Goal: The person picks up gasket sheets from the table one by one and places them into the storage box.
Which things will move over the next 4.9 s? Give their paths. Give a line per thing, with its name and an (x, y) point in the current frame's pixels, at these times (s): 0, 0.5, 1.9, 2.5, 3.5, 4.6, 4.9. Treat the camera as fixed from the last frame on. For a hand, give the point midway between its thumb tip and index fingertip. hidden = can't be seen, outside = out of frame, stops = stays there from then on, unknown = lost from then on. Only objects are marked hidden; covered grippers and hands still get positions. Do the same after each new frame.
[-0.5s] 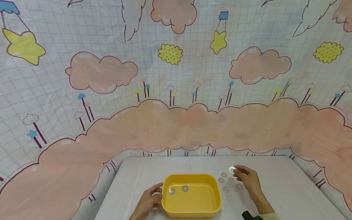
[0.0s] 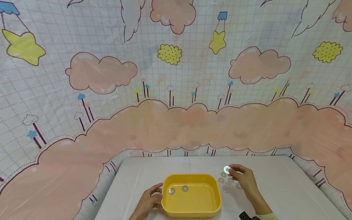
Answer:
silver metal washer: (227, 170) (223, 171) (200, 178) (188, 183) (175, 192) (173, 198) (173, 199)
right hand: (226, 168) (221, 169) (198, 175) (186, 181) (174, 190) (172, 192) (176, 187)

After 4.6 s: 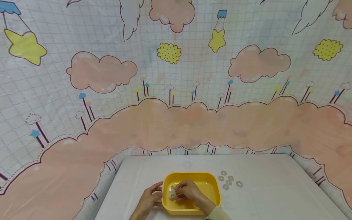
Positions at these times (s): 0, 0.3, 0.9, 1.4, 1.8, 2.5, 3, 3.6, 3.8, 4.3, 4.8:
right hand: (172, 190) (176, 186) (188, 178) (205, 174) (217, 171) (233, 172) (237, 173) (238, 179) (237, 180) (237, 182) (237, 184)

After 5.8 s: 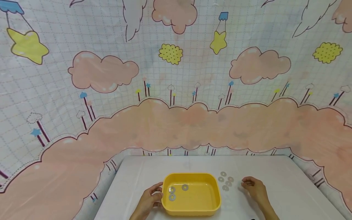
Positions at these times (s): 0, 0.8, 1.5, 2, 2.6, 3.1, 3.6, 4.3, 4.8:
silver metal washer: (241, 184) (236, 179) (226, 176) (220, 176) (211, 178) (201, 181) (193, 183) (185, 190) (184, 196)
right hand: (239, 182) (234, 177) (225, 173) (219, 174) (208, 175) (199, 178) (191, 181) (183, 188) (181, 192)

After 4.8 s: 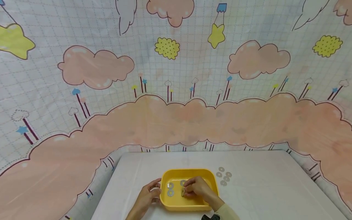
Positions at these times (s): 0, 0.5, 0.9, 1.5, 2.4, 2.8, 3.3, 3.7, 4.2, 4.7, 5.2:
right hand: (181, 188) (185, 185) (190, 181) (198, 174) (220, 168) (226, 167) (230, 167) (230, 170) (226, 171) (225, 173) (226, 175)

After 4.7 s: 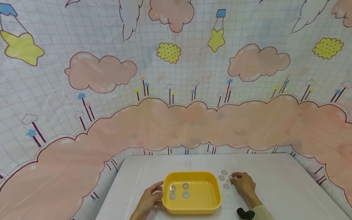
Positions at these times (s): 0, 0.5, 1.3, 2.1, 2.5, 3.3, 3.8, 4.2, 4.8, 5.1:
silver metal washer: (232, 178) (232, 178) (231, 179) (231, 179) (231, 180) (231, 180) (231, 180) (228, 176) (223, 172) (220, 173)
right hand: (228, 177) (228, 178) (229, 179) (227, 179) (228, 181) (230, 180) (229, 178) (226, 174) (221, 170) (218, 170)

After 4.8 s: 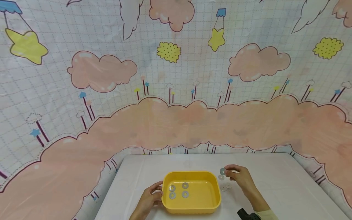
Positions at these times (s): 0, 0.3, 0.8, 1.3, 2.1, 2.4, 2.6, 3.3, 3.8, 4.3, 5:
silver metal washer: (223, 172) (220, 172) (214, 175) (203, 176) (195, 183) (195, 186) (194, 191) (192, 185) stops
right hand: (221, 169) (218, 169) (213, 173) (201, 173) (193, 181) (193, 183) (193, 184) (199, 174) (211, 170) (219, 167) (223, 166)

